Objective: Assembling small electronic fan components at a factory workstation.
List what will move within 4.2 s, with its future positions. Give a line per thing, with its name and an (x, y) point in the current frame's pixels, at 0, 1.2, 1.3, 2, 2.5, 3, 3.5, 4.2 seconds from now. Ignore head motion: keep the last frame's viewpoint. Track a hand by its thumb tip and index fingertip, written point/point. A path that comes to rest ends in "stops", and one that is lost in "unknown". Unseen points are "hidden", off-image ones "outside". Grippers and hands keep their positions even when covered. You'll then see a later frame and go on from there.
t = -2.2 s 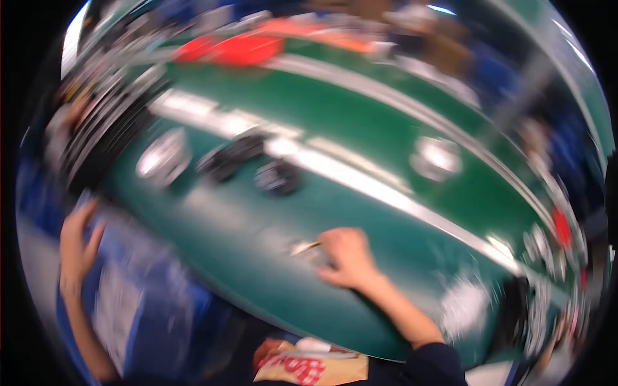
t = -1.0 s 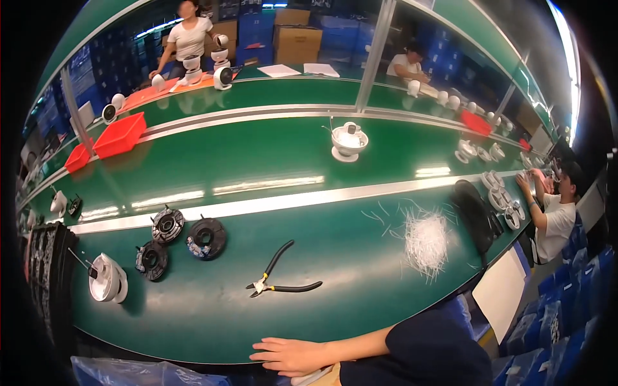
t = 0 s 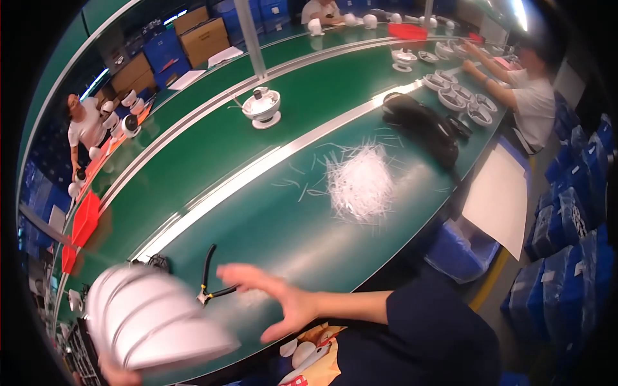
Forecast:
stack of white plastic rings: (159, 318) (384, 118) (368, 118) stops
stack of white plastic rings: outside outside outside outside outside hidden (264, 219) (422, 156)
left hand: (154, 356)/(176, 248) (353, 119)/(331, 113) (296, 139)/(289, 125) outside outside outside (235, 238)/(255, 188) (408, 156)/(397, 151)
right hand: (277, 325)/(247, 272) (415, 115)/(431, 108) (384, 116)/(407, 95) (232, 359)/(191, 353) (252, 357)/(220, 355) (252, 349)/(226, 346) (322, 286)/(298, 198) (441, 157)/(443, 157)

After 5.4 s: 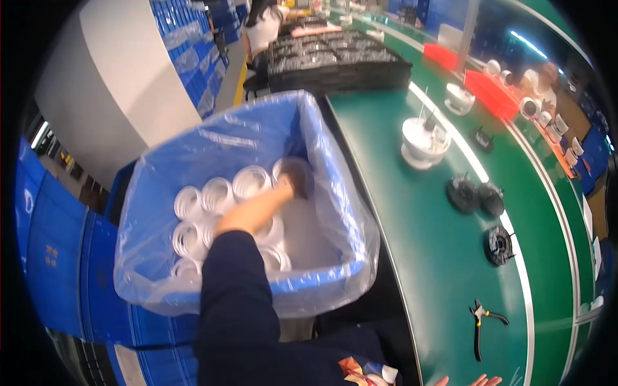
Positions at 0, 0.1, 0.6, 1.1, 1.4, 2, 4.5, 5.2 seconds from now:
stack of white plastic rings: hidden (316, 182) (301, 189) (538, 267) hidden hidden hidden hidden
stack of white plastic rings: (252, 183) (252, 183) (252, 183) hidden hidden hidden hidden outside
right hand: (447, 374)/(491, 374) (452, 369)/(492, 371) (449, 376)/(482, 370) outside/(515, 374) unknown

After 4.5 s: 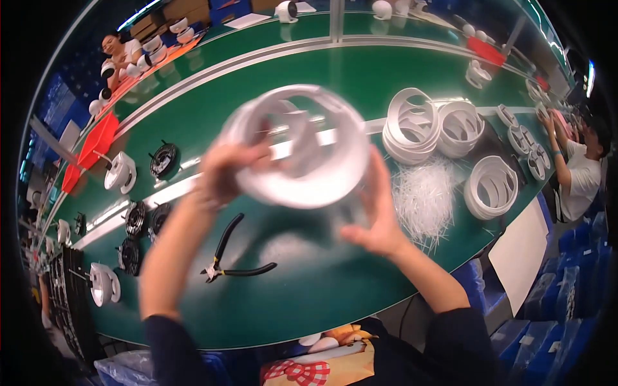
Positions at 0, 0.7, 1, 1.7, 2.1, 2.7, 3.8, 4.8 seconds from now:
stack of white plastic rings: (295, 147) (361, 145) (343, 158) stops
white plastic housing ring: hidden hidden (380, 135) (277, 194) (273, 139) (196, 181) (167, 201) (143, 216)
black disc with circuit board: (164, 159) (164, 159) (164, 159) (197, 158) (193, 166) (152, 191) (129, 212) (107, 225)
left hand: (253, 156)/(262, 128) (356, 151)/(333, 126) (231, 118)/(225, 112) (205, 162)/(197, 152) (223, 179)/(200, 159) (176, 171)/(209, 151) (173, 177)/(203, 159) (176, 203)/(202, 175)
right hand: (339, 235)/(370, 151) (394, 131)/(392, 109) (402, 107)/(402, 100) (276, 218)/(274, 158) (260, 146)/(288, 115) (212, 218)/(215, 130) (213, 226)/(189, 148) (202, 237)/(190, 167)

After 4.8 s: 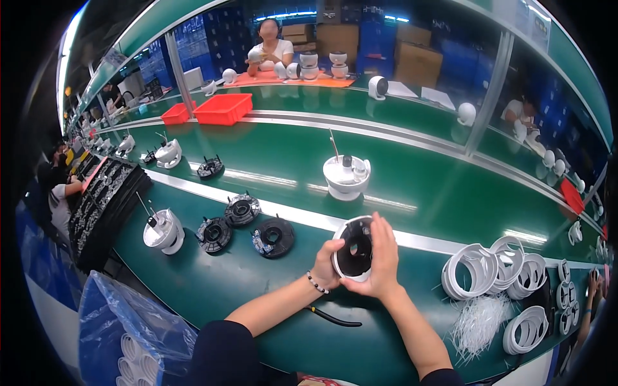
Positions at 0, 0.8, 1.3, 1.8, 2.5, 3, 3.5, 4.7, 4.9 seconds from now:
black and yellow cutting pliers: (323, 314) (323, 314) (323, 314) (293, 305) (441, 327) (380, 260) (371, 259) (315, 348) (310, 347)
white plastic housing ring: (355, 249) (351, 255) (314, 184) (349, 183) stops
black disc with circuit board: (356, 248) (351, 249) (314, 184) (349, 184) stops
white fan base with wires: (347, 177) (347, 177) (347, 177) (347, 177) (350, 237) (333, 253) (323, 245) (293, 144) (307, 148)
left hand: (341, 239)/(367, 229) (342, 233)/(350, 235) (294, 167)/(301, 177) (337, 162)/(332, 150) (340, 229)/(347, 217) (331, 254)/(340, 249) (319, 240)/(326, 236) (288, 146)/(291, 145) (299, 146)/(300, 149)
right hand: (341, 276)/(376, 223) (367, 218)/(369, 234) (319, 332)/(322, 281) (323, 325)/(316, 276) (426, 321)/(434, 294) (399, 266)/(394, 235) (396, 266)/(394, 250) (320, 358)/(320, 326) (317, 355)/(321, 323)

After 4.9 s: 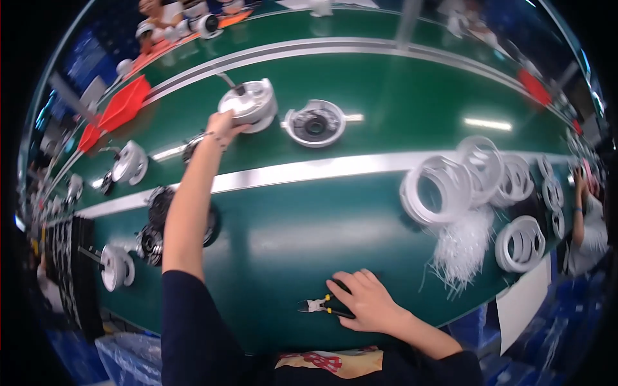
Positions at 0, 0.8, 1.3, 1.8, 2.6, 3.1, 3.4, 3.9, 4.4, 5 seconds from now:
black and yellow cutting pliers: (326, 305) (262, 319) stops
white plastic housing ring: hidden (449, 173) (301, 223) (243, 188) (166, 215) (141, 217) (180, 156) (115, 175) stops
white plastic housing ring: hidden hidden hidden hidden hidden hidden hidden (367, 202) (364, 199) (214, 252)
black disc with circuit board: (194, 150) (172, 148) (159, 191) (169, 201) (142, 221) (132, 220) (166, 160) (117, 176) stops
black disc with circuit board: (210, 225) (210, 225) (210, 225) (210, 225) (210, 225) (210, 225) (210, 225) (210, 225) (174, 210) (198, 189)
white fan base with wires: (248, 105) (222, 111) stops
left hand: (234, 106)/(236, 110) (198, 143)/(194, 136) (218, 186)/(208, 172) (225, 205)/(209, 180) (169, 195)/(202, 185) (166, 197)/(192, 186) (197, 136)/(212, 136) (138, 190)/(140, 176) (137, 210)/(136, 200) (152, 214)/(146, 192)
right hand: (345, 313)/(334, 282) (474, 184)/(479, 191) (304, 222)/(324, 181) (236, 211)/(279, 149) (189, 243)/(210, 169) (188, 251)/(192, 178) (235, 303)/(230, 259) (402, 210)/(420, 222) (399, 202)/(413, 209) (222, 252)/(223, 200)

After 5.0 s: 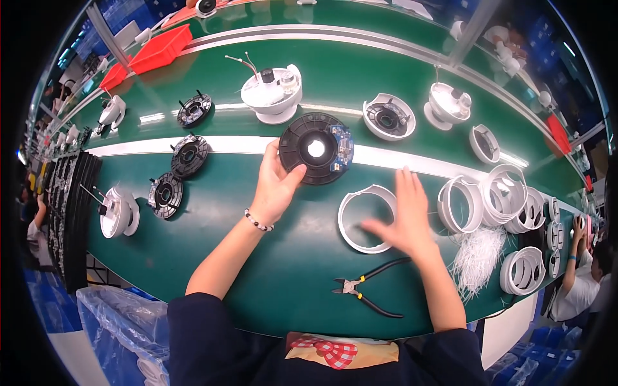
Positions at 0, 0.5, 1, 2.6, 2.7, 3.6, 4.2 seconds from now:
black and yellow cutting pliers: (362, 288) (362, 288) (362, 288) (324, 295) (334, 292) (395, 213) (303, 197)
white plastic housing ring: (369, 219) (351, 168) (304, 186) (166, 113) (170, 112) (160, 109) (160, 109)
black disc with circuit board: (316, 149) (317, 170) (301, 186) (164, 112) (167, 113) (160, 111) (160, 111)
white fan base with wires: (271, 94) (271, 94) (271, 94) (271, 94) (271, 94) (269, 205) (226, 224)
left hand: (306, 166)/(296, 137) (315, 189)/(301, 153) (263, 157)/(312, 156) (153, 105)/(158, 106) (149, 101)/(144, 104) (242, 199)/(260, 179) (215, 202)/(217, 196)
right hand: (374, 220)/(400, 173) (336, 200)/(389, 138) (286, 220)/(342, 141) (329, 323)/(329, 287) (330, 322)/(332, 293) (382, 263)/(369, 196) (291, 202)/(266, 172)

